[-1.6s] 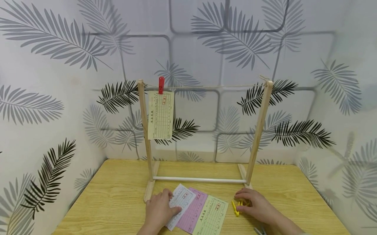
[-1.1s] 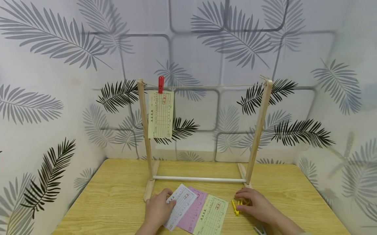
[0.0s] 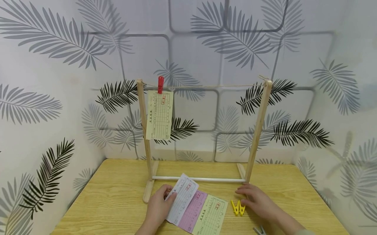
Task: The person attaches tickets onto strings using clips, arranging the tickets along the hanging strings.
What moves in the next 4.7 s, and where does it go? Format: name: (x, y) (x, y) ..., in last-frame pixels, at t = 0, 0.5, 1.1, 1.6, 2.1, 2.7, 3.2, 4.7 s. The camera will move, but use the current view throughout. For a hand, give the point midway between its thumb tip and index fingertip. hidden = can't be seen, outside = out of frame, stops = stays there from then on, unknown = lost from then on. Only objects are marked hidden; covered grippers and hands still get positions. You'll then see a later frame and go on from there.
white paper ticket: (182, 199) (182, 197) (182, 196) (182, 195) (181, 194) (182, 192) (181, 191) (185, 177)
yellow plastic clip: (235, 208) (235, 208) (235, 208) (235, 207) (232, 205) (232, 204) (232, 205) (233, 189)
yellow plastic clip: (242, 209) (242, 210) (244, 216) stops
left hand: (177, 186) (178, 184) (177, 183) (177, 183) (176, 182) (176, 181) (176, 181) (178, 170)
right hand: (234, 190) (234, 192) (234, 196) (234, 197) (234, 197) (231, 196) (233, 198) (234, 182)

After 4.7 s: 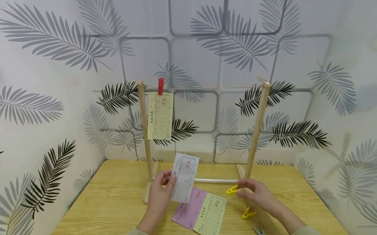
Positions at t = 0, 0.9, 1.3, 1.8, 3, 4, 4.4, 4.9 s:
white paper ticket: (184, 178) (186, 165) (186, 156) (186, 148) (187, 132) (187, 126) (186, 123) (186, 121)
yellow plastic clip: (232, 190) (234, 171) (231, 156) (225, 135) (211, 102) (198, 83) (194, 81) (192, 81)
left hand: (178, 170) (180, 159) (179, 152) (180, 143) (180, 129) (180, 122) (180, 121) (181, 119)
right hand: (233, 182) (233, 163) (230, 151) (224, 131) (211, 100) (200, 82) (195, 80) (193, 80)

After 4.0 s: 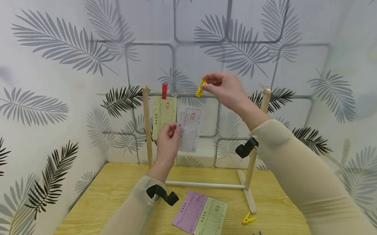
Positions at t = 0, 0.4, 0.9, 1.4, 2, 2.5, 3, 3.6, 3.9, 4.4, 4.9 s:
white paper ticket: (189, 129) (188, 127) (188, 124) stops
yellow plastic clip: (201, 88) (198, 86) (195, 86) (192, 87) (193, 89) (191, 92) (191, 94) stops
right hand: (202, 87) (198, 85) (196, 85) (193, 85) (193, 86) (191, 89) stops

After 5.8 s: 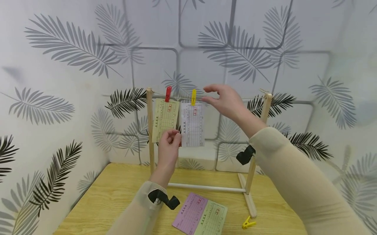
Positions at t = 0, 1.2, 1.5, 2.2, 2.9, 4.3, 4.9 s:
left hand: (181, 132) (181, 145) (181, 151) (183, 163) (186, 170) (190, 192) (190, 198)
right hand: (203, 96) (216, 120) (217, 132) (225, 159) (230, 173) (242, 193) (244, 197)

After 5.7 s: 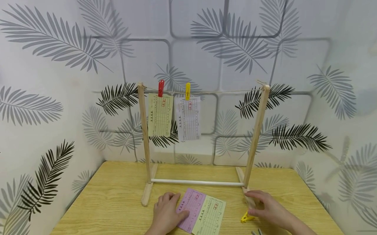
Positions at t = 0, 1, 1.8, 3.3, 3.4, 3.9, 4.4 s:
right hand: (242, 195) (241, 198) (241, 198) (243, 202) (244, 203) (245, 206) (244, 208)

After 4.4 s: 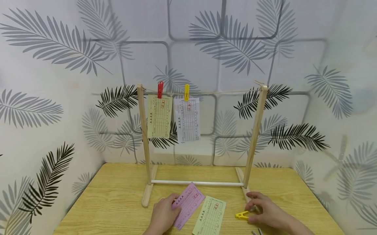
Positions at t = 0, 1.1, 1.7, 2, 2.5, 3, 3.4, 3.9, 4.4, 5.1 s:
pink paper ticket: (188, 205) (189, 201) (194, 195) (196, 192) (199, 185) (203, 175) (204, 166) (206, 155) (207, 146) (209, 139)
yellow plastic clip: (242, 215) (241, 199) (242, 192) (241, 187) (243, 176) (244, 159) (243, 143) (241, 124) (236, 105) (230, 93)
left hand: (183, 196) (183, 192) (187, 188) (189, 185) (191, 179) (194, 170) (195, 164) (198, 155) (200, 148) (202, 141)
right hand: (243, 208) (241, 192) (241, 184) (241, 180) (242, 168) (244, 153) (241, 138) (239, 121) (235, 103) (229, 92)

